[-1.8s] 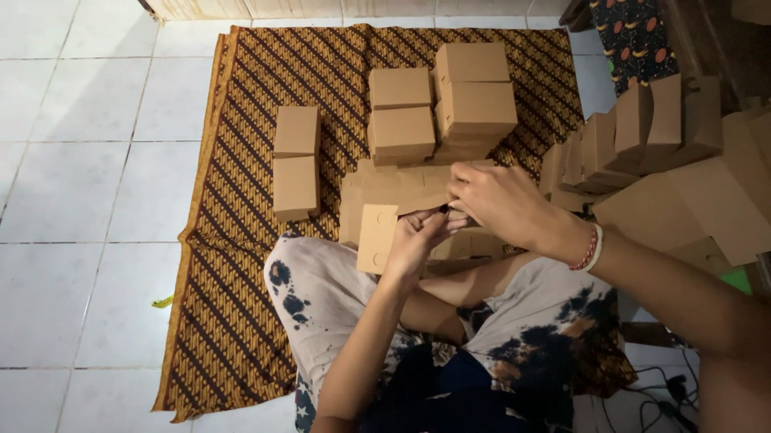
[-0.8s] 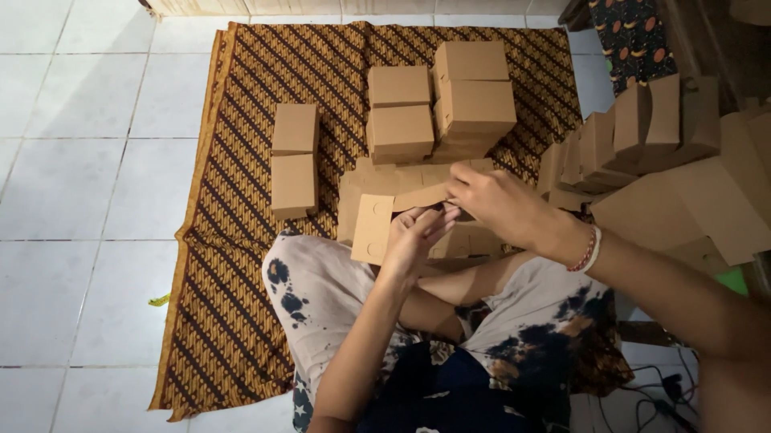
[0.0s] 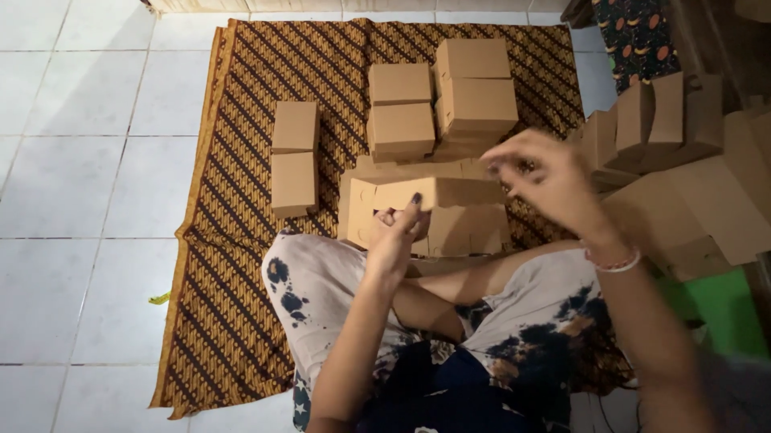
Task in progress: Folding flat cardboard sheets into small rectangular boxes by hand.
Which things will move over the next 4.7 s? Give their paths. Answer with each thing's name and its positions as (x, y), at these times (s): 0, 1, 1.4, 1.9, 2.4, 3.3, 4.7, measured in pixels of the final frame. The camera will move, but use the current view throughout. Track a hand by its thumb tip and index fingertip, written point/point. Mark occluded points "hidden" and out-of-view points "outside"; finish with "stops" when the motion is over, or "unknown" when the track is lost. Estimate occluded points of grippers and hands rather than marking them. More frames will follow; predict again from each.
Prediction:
brown cardboard box: (424, 207) (441, 216) (437, 218) (458, 231) (454, 234) (452, 230) (441, 215)
left hand: (415, 200)/(410, 211) (370, 208)/(372, 203) (367, 206)/(370, 200) (392, 201)/(420, 204) (440, 208)/(452, 212) (446, 213)/(440, 199) (453, 218)/(446, 199)
right hand: (498, 170)/(486, 157) (497, 195)/(501, 179) (502, 195)/(507, 190) (506, 189)/(501, 184) (479, 200)/(479, 199) (479, 198)/(483, 199) (469, 207)/(471, 205)

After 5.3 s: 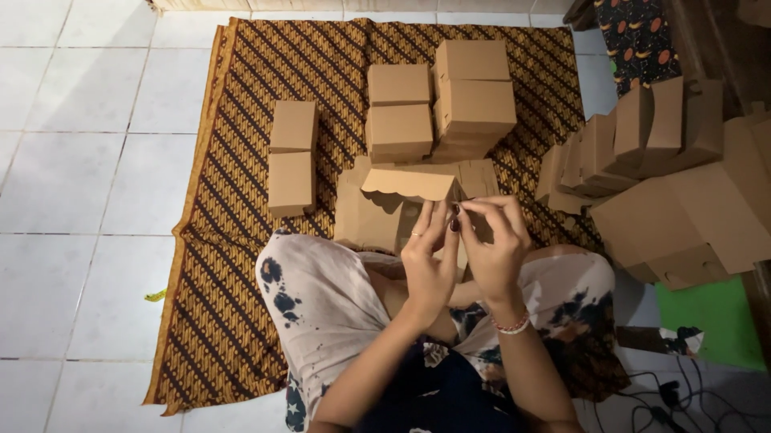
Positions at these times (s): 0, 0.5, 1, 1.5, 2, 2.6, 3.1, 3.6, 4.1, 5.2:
brown cardboard box: (422, 210) (410, 213) (420, 226) (446, 200) (434, 191) (424, 194) (418, 202) (406, 202) (404, 202) (397, 201)
left hand: (451, 226)/(443, 198) (456, 232)/(444, 198) (459, 235)/(463, 210) (319, 216)/(324, 196) (354, 222)/(374, 213) (370, 216)/(386, 212) (392, 214)/(378, 200) (385, 210)/(371, 199) (387, 211)/(371, 200) (392, 218)/(377, 205)
right hand: (462, 205)/(462, 202) (455, 213)/(452, 205) (478, 210)/(479, 206) (526, 198)/(537, 166) (506, 207)/(519, 175) (495, 214)/(495, 171) (471, 225)/(464, 178) (458, 228)/(444, 186) (458, 224)/(448, 181) (436, 248)/(421, 201)

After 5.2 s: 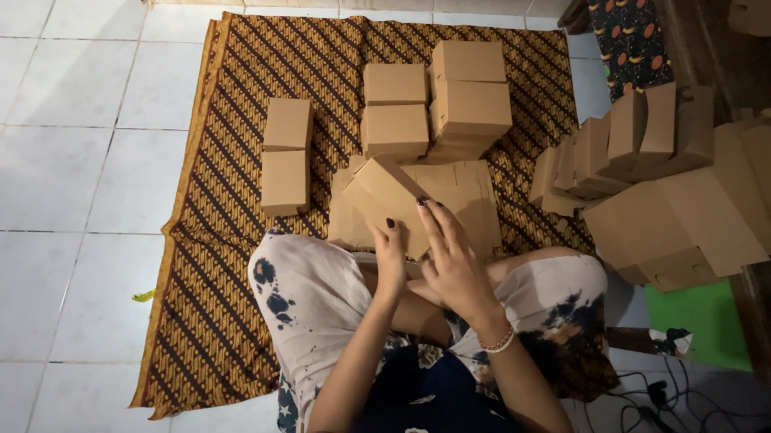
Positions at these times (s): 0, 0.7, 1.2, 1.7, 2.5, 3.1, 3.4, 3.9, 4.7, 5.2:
brown cardboard box: (393, 204) (414, 209) (412, 207) (401, 211) (366, 72) (381, 75) (386, 78) (384, 80) stops
die-cut brown cardboard sheet: (455, 195) (455, 195) (455, 195) (455, 195) (455, 195) (455, 195) (455, 195) (455, 195) (455, 195) (406, 224)
left hand: (388, 222)/(373, 207) (362, 210)/(348, 188) (382, 218)/(360, 192) (384, 236)/(361, 198) (314, 186)/(323, 182) (323, 184)/(334, 184) (325, 186)/(335, 185) (324, 190)/(337, 186) (316, 197)/(326, 192) (315, 206)/(324, 200)
right hand: (432, 253)/(418, 206) (455, 244)/(426, 227) (426, 259)/(446, 216) (416, 248)/(402, 241) (376, 88)/(395, 111) (392, 82)/(406, 108) (398, 86)/(413, 112) (393, 91)/(400, 117) (467, 243)/(479, 247) (456, 237)/(497, 219)

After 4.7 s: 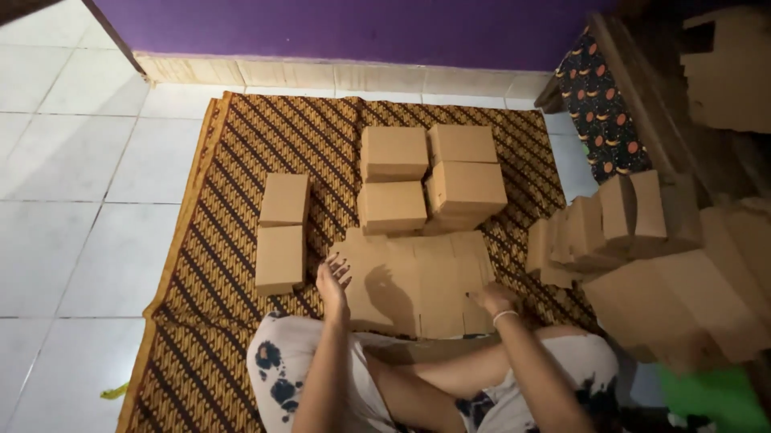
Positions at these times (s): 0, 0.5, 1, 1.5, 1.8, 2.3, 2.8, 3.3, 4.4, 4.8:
die-cut brown cardboard sheet: (412, 284) (412, 281) (410, 281) (418, 278) (411, 279) (424, 310) (447, 332) (455, 350) (417, 317) (408, 325)
left hand: (325, 261)/(334, 255) (324, 271)/(333, 264) (322, 270)/(330, 263) (343, 264)/(344, 260) (382, 288)/(379, 268) (413, 371)/(390, 303) (417, 410)/(440, 378) (414, 423)/(441, 395) (411, 361)/(403, 353) (431, 377)/(431, 360)
right hand: (476, 297)/(488, 301) (464, 292)/(503, 271) (464, 286)/(481, 271) (469, 284)/(478, 271) (465, 295)/(477, 302) (430, 415)/(411, 383) (470, 329)/(483, 286) (479, 349)/(475, 343) (492, 338)/(494, 329) (494, 334)/(499, 328)

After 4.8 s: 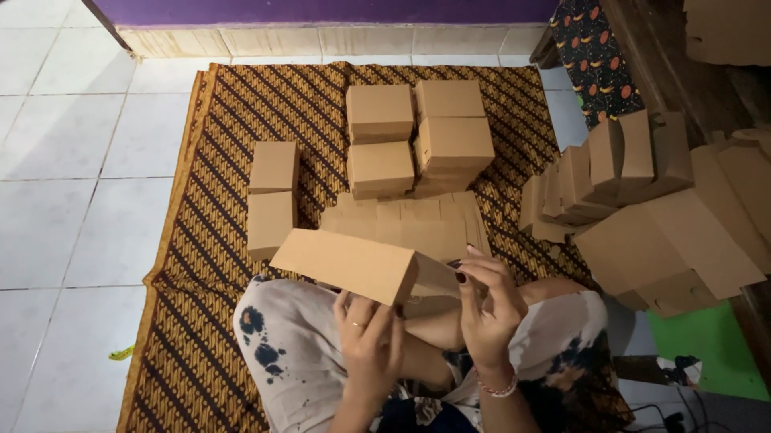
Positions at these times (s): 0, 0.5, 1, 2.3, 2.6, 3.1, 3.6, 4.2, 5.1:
die-cut brown cardboard sheet: (376, 271) (375, 249) (378, 249) (375, 234) (375, 233) (376, 241) (440, 241) (455, 238) (423, 225)
left hand: (397, 318)/(395, 302) (419, 292)/(417, 274) (426, 289)/(426, 269) (421, 262)/(408, 237) (437, 268)/(419, 233) (445, 271)/(432, 236) (367, 262)/(388, 246) (393, 270)/(399, 243) (461, 297)/(448, 295)
right hand: (456, 276)/(460, 269) (452, 265)/(459, 251) (444, 267)/(449, 251) (438, 245)/(440, 249) (437, 240)/(441, 243) (437, 246)/(440, 243) (522, 228)/(523, 235) (535, 231)/(539, 238) (459, 264)/(453, 237)

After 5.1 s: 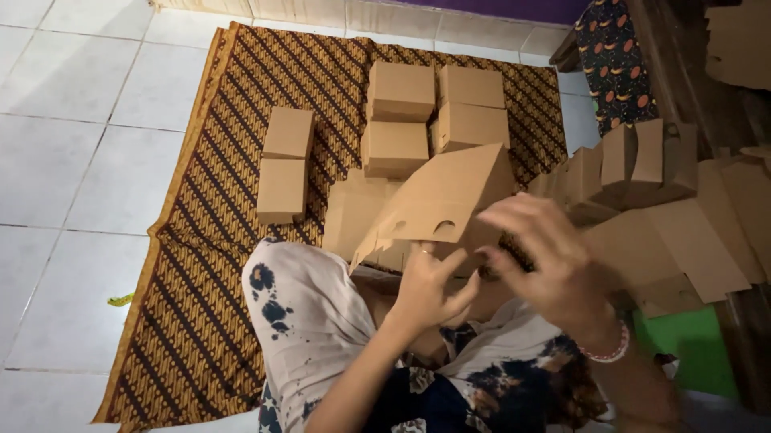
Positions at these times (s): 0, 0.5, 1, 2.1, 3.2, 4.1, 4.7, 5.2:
die-cut brown cardboard sheet: (443, 204) (437, 207) (438, 238) (415, 204) (412, 205) (410, 212) (407, 208) (407, 206)
left hand: (472, 277)/(460, 275) (483, 280)/(477, 255) (481, 257)/(483, 263) (466, 213)/(482, 220) (468, 209)/(482, 215) (467, 205)/(481, 212) (457, 209)/(473, 214) (456, 208)/(474, 224)
right hand: (485, 238)/(483, 212) (460, 230)/(466, 233) (483, 192)/(488, 194) (496, 196)/(505, 198) (500, 195)/(505, 198) (499, 195)/(497, 192) (495, 204)/(491, 202) (488, 224)/(488, 209)

